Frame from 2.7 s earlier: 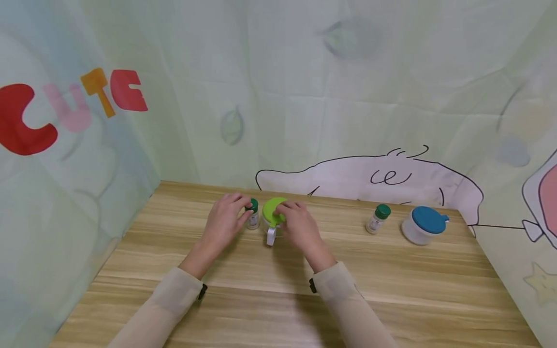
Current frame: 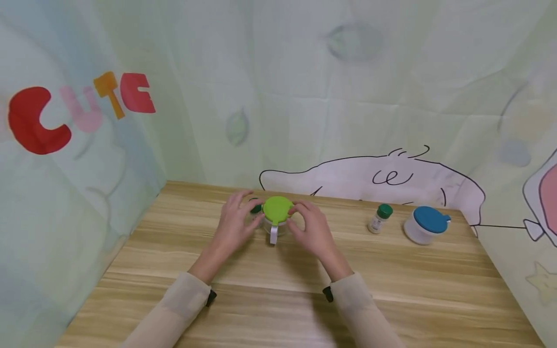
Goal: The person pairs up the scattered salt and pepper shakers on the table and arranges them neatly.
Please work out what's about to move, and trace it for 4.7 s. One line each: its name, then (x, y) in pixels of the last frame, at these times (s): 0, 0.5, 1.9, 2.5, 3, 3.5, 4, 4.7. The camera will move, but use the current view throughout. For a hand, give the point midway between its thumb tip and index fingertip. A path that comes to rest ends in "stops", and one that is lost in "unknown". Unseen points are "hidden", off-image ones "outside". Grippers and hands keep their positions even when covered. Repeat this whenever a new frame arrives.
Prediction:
left hand: (254, 209) (264, 217) (291, 216) (303, 223) (327, 225) (355, 228) (367, 225) (373, 219)
right hand: (278, 218) (299, 219) (364, 219) (381, 218) (397, 219) (410, 221) (413, 219) (413, 217)

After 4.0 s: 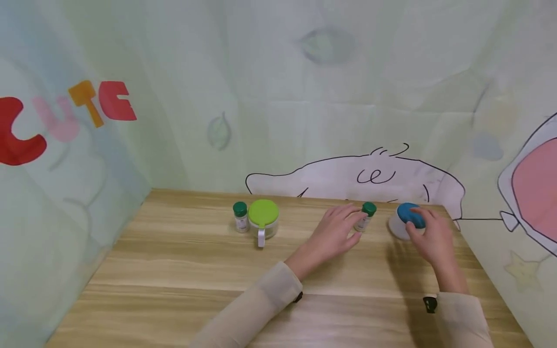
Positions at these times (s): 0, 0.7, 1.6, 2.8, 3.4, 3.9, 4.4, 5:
small shaker with dark green cap: (366, 217) (366, 216) (368, 214) (368, 212) (358, 213) (341, 218) (323, 220) (320, 225)
left hand: (352, 223) (358, 217) (361, 216) (363, 210) (355, 207) (338, 211) (321, 209) (317, 217)

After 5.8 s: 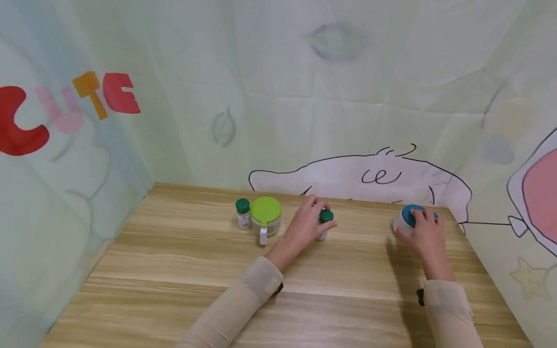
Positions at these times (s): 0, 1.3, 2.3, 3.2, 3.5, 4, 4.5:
white seasoning jar with blue lid: (412, 222) (411, 222) (411, 223) (411, 223) (412, 223) (411, 225) (394, 225)
left hand: (323, 215) (317, 224) stops
right hand: (393, 219) (396, 218) (395, 216) (404, 208) (404, 208) (403, 210) (385, 208)

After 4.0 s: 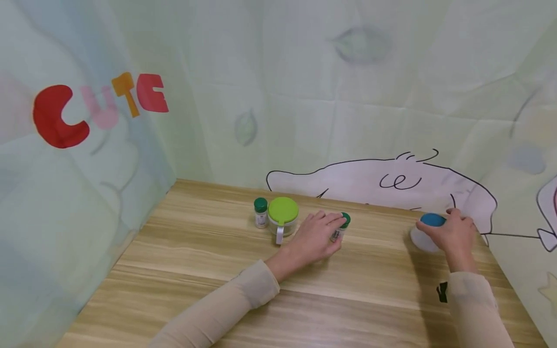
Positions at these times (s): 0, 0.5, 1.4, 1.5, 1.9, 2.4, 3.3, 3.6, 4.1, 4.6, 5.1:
white seasoning jar with blue lid: (430, 232) (412, 231) (384, 232) (380, 233) (370, 233) (361, 232) stops
right hand: (422, 217) (404, 213) (371, 214) (367, 215) (357, 215) (348, 215) (350, 220) (350, 229) (351, 229) stops

